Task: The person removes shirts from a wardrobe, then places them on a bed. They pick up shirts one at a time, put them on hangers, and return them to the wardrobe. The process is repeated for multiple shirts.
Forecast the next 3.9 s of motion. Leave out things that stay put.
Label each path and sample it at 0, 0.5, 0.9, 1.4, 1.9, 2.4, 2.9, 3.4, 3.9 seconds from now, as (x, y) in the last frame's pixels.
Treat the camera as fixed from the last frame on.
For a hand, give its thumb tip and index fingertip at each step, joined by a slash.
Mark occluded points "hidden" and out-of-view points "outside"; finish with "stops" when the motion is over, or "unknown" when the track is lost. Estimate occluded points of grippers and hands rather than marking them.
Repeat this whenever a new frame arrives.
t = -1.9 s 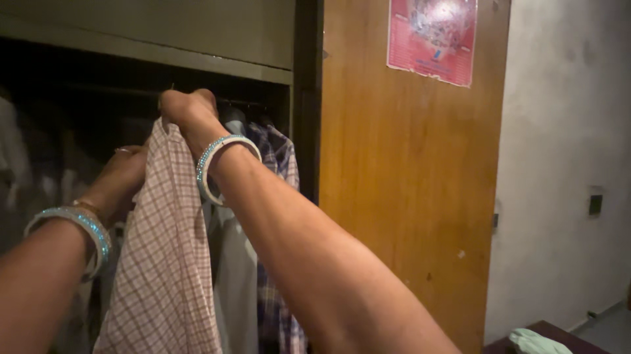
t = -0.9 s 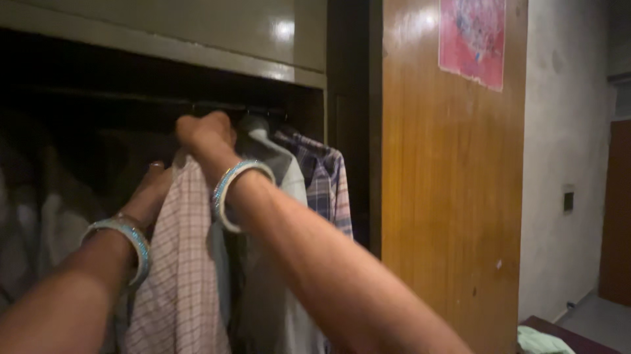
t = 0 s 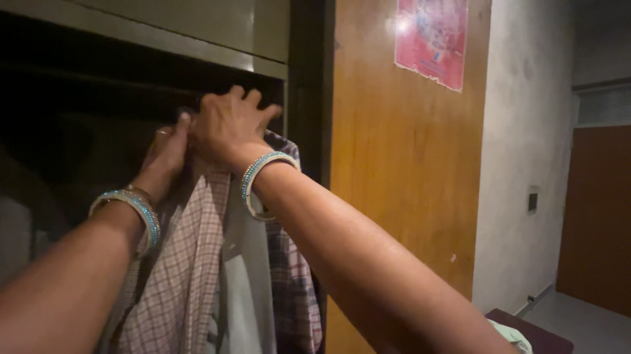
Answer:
pink checked shirt on hanger: (182, 270) (175, 265) (169, 266) (158, 267) (150, 262) (194, 280) (195, 322) (163, 313) (197, 287)
pale mint shirt on hanger: (246, 275) (237, 265) (226, 265) (197, 271) (182, 267) (246, 279) (258, 310) (249, 323) (249, 323)
navy plaid shirt on hanger: (281, 270) (281, 270) (262, 255) (240, 260) (230, 251) (287, 246) (338, 344) stops
left hand: (184, 114)/(195, 138) (178, 116)/(196, 135) (185, 119)/(206, 139) (188, 116)/(215, 132) (195, 118)/(206, 135) (207, 135)/(229, 141) (207, 175)/(225, 170) (165, 240)/(176, 247) (201, 191)/(173, 176)
right hand: (187, 121)/(213, 111) (185, 143)/(209, 135) (200, 128)/(212, 135) (190, 131)/(191, 148) (204, 125)/(225, 126) (212, 134)/(232, 122) (208, 159)/(216, 147) (181, 189)/(187, 173) (222, 214)/(225, 205)

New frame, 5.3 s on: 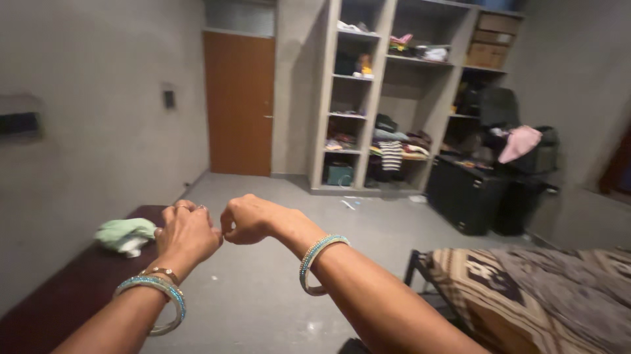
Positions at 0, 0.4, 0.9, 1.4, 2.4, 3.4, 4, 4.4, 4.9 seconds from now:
left hand: (218, 232)/(208, 225) (286, 263)/(276, 256) (352, 325)/(341, 320) outside outside outside outside outside outside
right hand: (231, 236)/(225, 234) (296, 268)/(290, 263) (357, 334)/(358, 331) outside outside outside outside outside outside

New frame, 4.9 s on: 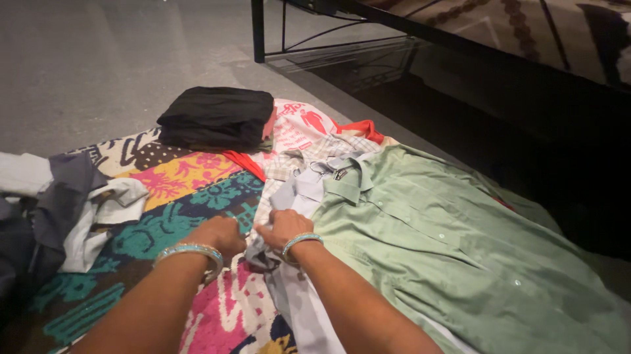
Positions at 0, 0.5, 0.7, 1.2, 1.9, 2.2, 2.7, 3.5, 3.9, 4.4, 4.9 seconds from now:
green button-up shirt on hanger: (444, 241) (444, 241) (444, 241) (451, 265) (459, 270) (457, 272) (468, 284) (462, 282) (462, 282) (468, 283) (472, 287)
pale lavender shirt on hanger: (301, 211) (301, 211) (301, 211) (301, 211) (301, 211) (301, 211) (301, 211) (320, 220) (323, 217) (355, 217) (346, 218)
grey-blue shirt on hanger: (264, 258) (264, 258) (264, 258) (264, 258) (264, 258) (264, 258) (264, 258) (264, 258) (264, 258) (264, 258) (315, 209)
left hand: (241, 243)/(233, 239) (266, 207)/(261, 195) (272, 206)/(274, 183) (282, 197)/(287, 169) (300, 193)/(307, 167) (298, 195)/(301, 170) (309, 201)/(298, 177) (314, 187)/(308, 198) (337, 177)/(325, 186) (350, 193)/(347, 193) (295, 207)/(286, 209)
right hand: (256, 227)/(272, 223) (264, 212)/(272, 207) (276, 209)/(283, 204) (338, 192)/(337, 188) (331, 199)/(333, 189) (349, 191)/(362, 182) (373, 190)/(384, 193) (378, 185)/(380, 190) (384, 166)/(375, 185) (401, 205)/(399, 212) (389, 191)/(396, 195)

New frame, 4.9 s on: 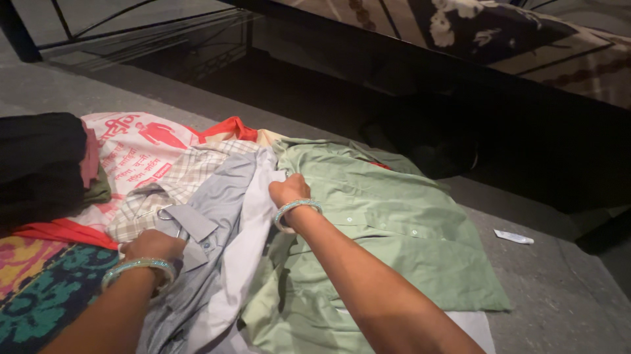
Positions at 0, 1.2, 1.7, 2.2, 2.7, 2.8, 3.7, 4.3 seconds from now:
green button-up shirt on hanger: (370, 236) (376, 235) (372, 232) (378, 233) (391, 230) (394, 233) (424, 246) (362, 234)
pale lavender shirt on hanger: (245, 251) (264, 294) (244, 300) (268, 294) hidden hidden hidden (210, 283)
grey-blue shirt on hanger: (202, 241) (246, 259) (223, 265) (235, 330) (272, 320) (291, 318) (328, 296) (167, 272)
white and beige checked shirt: (173, 192) (173, 192) (182, 225) (235, 205) (264, 228) (281, 227) (297, 223) (218, 168)
left hand: (174, 245)/(163, 250) (196, 210)/(185, 216) (162, 265)/(153, 268) (267, 227)/(259, 216) (238, 201)/(230, 204) (216, 206)/(211, 219) (252, 183)/(243, 198) (160, 200)/(163, 222)
right hand: (279, 189)/(286, 188) (289, 202)/(294, 202) (272, 200)/(276, 199) (254, 191)/(265, 197) (300, 183)/(321, 186) (317, 175)/(335, 183) (326, 163)/(346, 166) (169, 183)/(198, 188)

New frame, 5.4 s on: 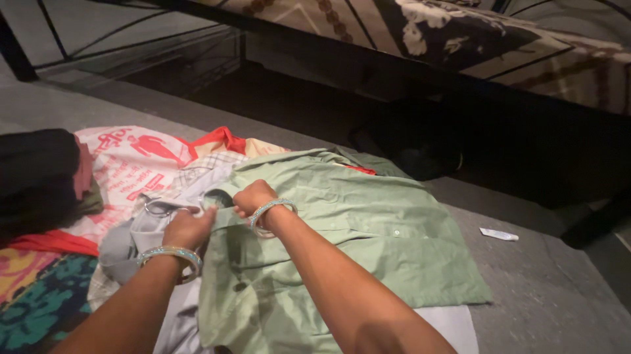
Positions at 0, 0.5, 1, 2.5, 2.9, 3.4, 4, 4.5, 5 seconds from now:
green button-up shirt on hanger: (340, 241) (332, 249) (334, 251) (101, 309) outside hidden hidden hidden hidden
left hand: (215, 209)/(194, 212) (180, 195)/(183, 199) (215, 177)/(209, 180) outside unknown
right hand: (239, 200)/(237, 204) (242, 208)/(238, 210) (233, 203)/(221, 171) unknown

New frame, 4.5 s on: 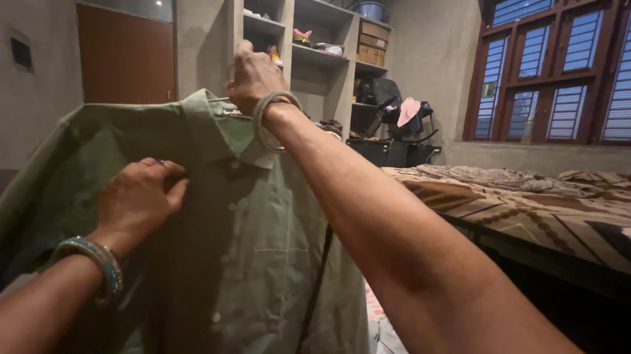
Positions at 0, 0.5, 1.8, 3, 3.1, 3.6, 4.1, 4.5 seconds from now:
green button-up shirt on hanger: (217, 256) (222, 258) (214, 266) (193, 236) (183, 230) (177, 229) (188, 210) (189, 180)
left hand: (187, 183)/(182, 173) (180, 240)/(171, 208) (197, 152)/(183, 155) (167, 107)/(162, 108) (157, 99)/(156, 99) (153, 123)/(170, 103) (164, 115)/(181, 104) (166, 97)/(182, 84)
right hand: (233, 78)/(245, 57) (238, 74)/(240, 60) (204, 125)/(214, 105) (227, 121)/(225, 91) (232, 130)/(236, 116) (216, 155)/(214, 134) (218, 159)/(219, 124) (207, 135)/(219, 110)

